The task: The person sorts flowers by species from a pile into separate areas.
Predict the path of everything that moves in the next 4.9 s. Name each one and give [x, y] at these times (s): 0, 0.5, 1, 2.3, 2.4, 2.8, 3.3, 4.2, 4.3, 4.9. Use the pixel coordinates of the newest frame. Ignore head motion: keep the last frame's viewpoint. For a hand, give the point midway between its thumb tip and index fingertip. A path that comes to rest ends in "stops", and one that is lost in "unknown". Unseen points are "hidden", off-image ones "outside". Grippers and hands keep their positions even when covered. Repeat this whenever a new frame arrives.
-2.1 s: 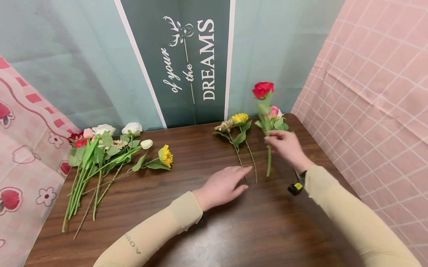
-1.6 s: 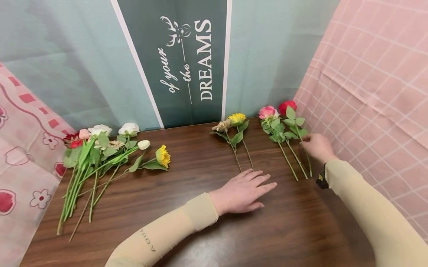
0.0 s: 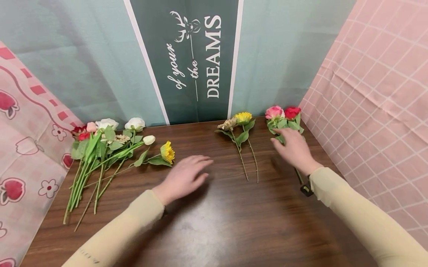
white tulip: [120, 154] [120, 154] [121, 154] [184, 135] [196, 137] [212, 145] [208, 150] [189, 158] stops
left hand: [213, 168] [107, 161] [97, 167] [176, 155] [190, 157] [213, 163] [211, 167] [193, 169] [193, 169] [153, 169]
right hand: [278, 134] [200, 167] [157, 189] [201, 148] [205, 142] [215, 141] [213, 146] [214, 163] [213, 164] [202, 166]

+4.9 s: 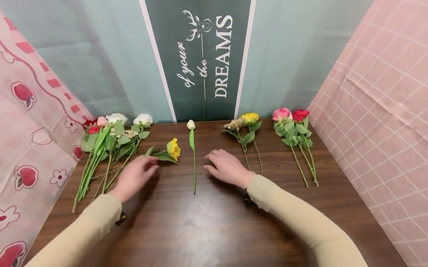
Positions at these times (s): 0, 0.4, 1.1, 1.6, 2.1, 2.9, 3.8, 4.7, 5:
yellow sunflower: [154, 155] [154, 155] [155, 156] [161, 157] [171, 148] [215, 133] [242, 135] [254, 138] [253, 137]
left hand: [159, 165] [114, 172] [119, 171] [124, 170] [135, 163] [209, 166] [246, 169] [257, 187] [256, 187]
right hand: [208, 164] [172, 179] [166, 188] [168, 189] [172, 187] [220, 145] [243, 146] [260, 150] [263, 145]

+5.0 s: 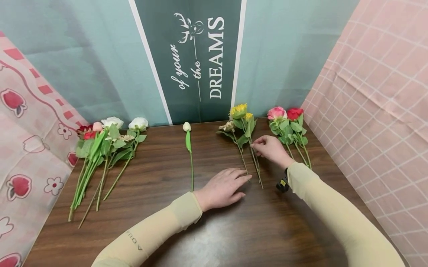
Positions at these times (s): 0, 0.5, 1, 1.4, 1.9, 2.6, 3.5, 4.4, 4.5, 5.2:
white rose: [133, 149] [133, 149] [133, 149] [133, 149] [135, 149] [147, 147] [207, 135] [218, 136] [225, 134] [299, 129]
left hand: [253, 187] [226, 173] [149, 159] [126, 170] [129, 171] [143, 164] [210, 161] [226, 175] [233, 174] [283, 195]
right hand: [259, 145] [252, 136] [203, 163] [164, 174] [164, 175] [176, 168] [207, 145] [219, 150] [226, 149] [303, 143]

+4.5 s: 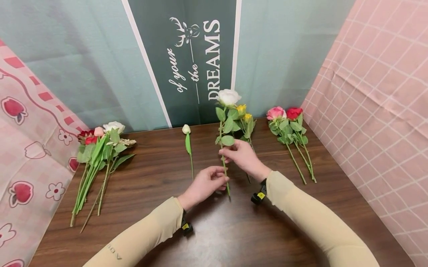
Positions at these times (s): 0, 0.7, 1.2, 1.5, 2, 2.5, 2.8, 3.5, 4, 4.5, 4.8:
white rose: [223, 136] [298, 129] [298, 136] [291, 133] stops
white rose: [110, 156] [110, 156] [110, 156] [110, 156] [110, 156] [110, 156] [110, 156] [107, 154] [104, 151] [161, 144] [198, 139]
left hand: [232, 176] [282, 196] [278, 199] [275, 197] [229, 174] [129, 161] [105, 170] [106, 173] [105, 166] [162, 160] [202, 157]
right hand: [225, 151] [302, 143] [303, 149] [307, 134] [265, 140] [200, 168] [175, 184] [166, 186] [172, 183] [199, 157] [210, 145]

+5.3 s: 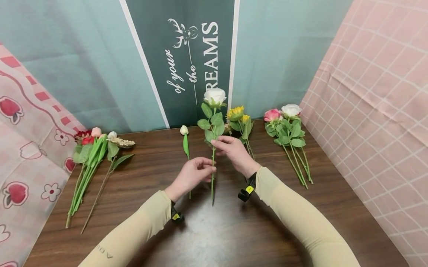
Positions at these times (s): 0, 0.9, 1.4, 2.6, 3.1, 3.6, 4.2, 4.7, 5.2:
white rose: [214, 137] [250, 127] [280, 129] [270, 133] stops
beige sunflower: [110, 168] [110, 168] [110, 168] [110, 168] [110, 168] [110, 168] [110, 168] [106, 166] [131, 154]
left hand: [218, 168] [253, 180] [278, 204] [273, 205] [231, 173] [150, 163] [103, 192] [101, 199] [136, 185]
right hand: [216, 143] [257, 138] [290, 136] [293, 132] [265, 131] [205, 154] [142, 184] [147, 186] [167, 168]

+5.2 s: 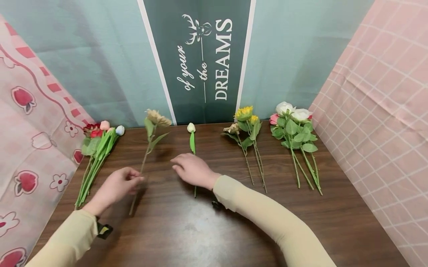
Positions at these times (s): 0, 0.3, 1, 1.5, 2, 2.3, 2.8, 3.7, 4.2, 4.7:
beige sunflower: [148, 150] [187, 140] [224, 142] [226, 143] [230, 145] [234, 147] [232, 148] [230, 145] stops
left hand: [143, 180] [186, 169] [226, 172] [230, 171] [240, 166] [244, 167] [241, 169] [168, 152] [104, 164] [88, 175]
right hand: [174, 165] [200, 151] [225, 150] [228, 149] [251, 146] [258, 153] [256, 160] [226, 157] [178, 173] [147, 184]

